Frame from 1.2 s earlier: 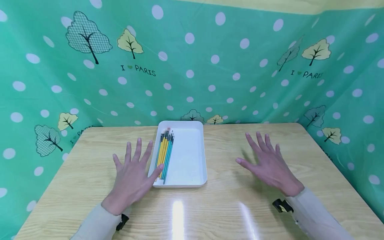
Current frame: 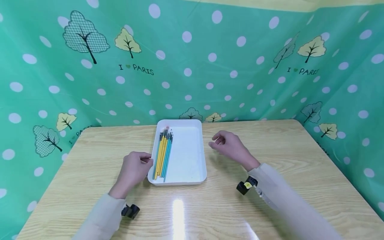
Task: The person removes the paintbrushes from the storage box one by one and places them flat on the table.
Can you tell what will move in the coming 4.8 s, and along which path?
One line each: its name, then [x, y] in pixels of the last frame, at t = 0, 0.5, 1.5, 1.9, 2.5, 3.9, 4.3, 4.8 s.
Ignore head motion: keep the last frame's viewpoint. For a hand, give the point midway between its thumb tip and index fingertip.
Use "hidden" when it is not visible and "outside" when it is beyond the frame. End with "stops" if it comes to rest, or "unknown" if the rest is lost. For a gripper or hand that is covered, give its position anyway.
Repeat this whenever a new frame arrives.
teal paintbrush: [168, 159] [168, 159] [168, 159] [169, 156] [175, 155] [185, 150] [193, 149] [204, 145]
right hand: [209, 143] [191, 144] [168, 152] [167, 153] [170, 153] [182, 145] [189, 142] [201, 138]

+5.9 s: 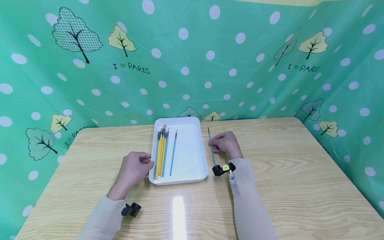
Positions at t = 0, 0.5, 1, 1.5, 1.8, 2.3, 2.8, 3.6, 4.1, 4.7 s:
teal paintbrush: [173, 153] [173, 153] [173, 153] [173, 153] [173, 153] [173, 153] [173, 153] [174, 154] [176, 154] [180, 147]
right hand: [209, 142] [208, 145] [208, 145] [208, 141] [203, 138] [186, 143] [172, 151] [171, 159] [173, 158] [178, 150]

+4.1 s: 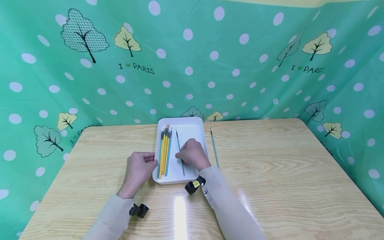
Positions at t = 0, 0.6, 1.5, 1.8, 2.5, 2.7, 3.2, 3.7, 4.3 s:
teal paintbrush: [180, 153] [183, 147] [198, 141] [203, 139] [216, 141] [219, 141] [222, 146] stops
right hand: [176, 157] [181, 149] [195, 142] [201, 140] [216, 141] [219, 142] [222, 147] [222, 150] [223, 152]

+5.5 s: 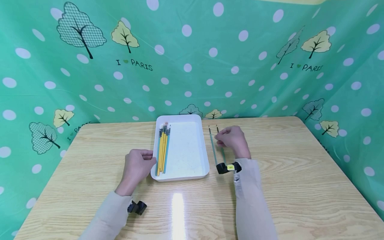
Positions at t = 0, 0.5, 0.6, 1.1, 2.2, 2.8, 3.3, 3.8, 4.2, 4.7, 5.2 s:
yellow flat paintbrush: hidden hidden hidden [164, 148] [164, 148] [166, 147] [170, 144] [174, 138] [177, 137] [184, 136] [193, 135]
right hand: [215, 138] [200, 138] [199, 138] [184, 143] [159, 159] [163, 159] [167, 157] [172, 151] [175, 147] [182, 144] [191, 142]

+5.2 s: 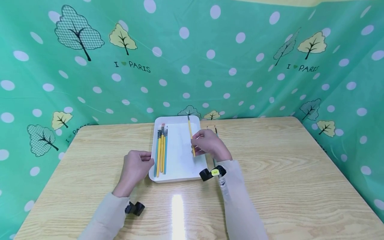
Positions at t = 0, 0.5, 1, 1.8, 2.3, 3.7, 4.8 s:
yellow flat paintbrush: [191, 135] [201, 136] [209, 136] [223, 138] [227, 141] [228, 144] [227, 145]
right hand: [189, 142] [199, 141] [208, 140] [222, 142] [226, 145] [228, 151] [228, 149]

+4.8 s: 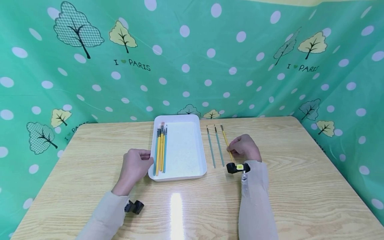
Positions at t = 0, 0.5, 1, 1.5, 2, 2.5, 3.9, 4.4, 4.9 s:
teal paintbrush: [165, 149] [165, 149] [165, 149] [165, 149] [165, 149] [165, 149] [170, 151] [172, 151] [174, 148]
right hand: [228, 149] [221, 137] [199, 137] [181, 142] [165, 149] [160, 156] [166, 158] [167, 156] [171, 152]

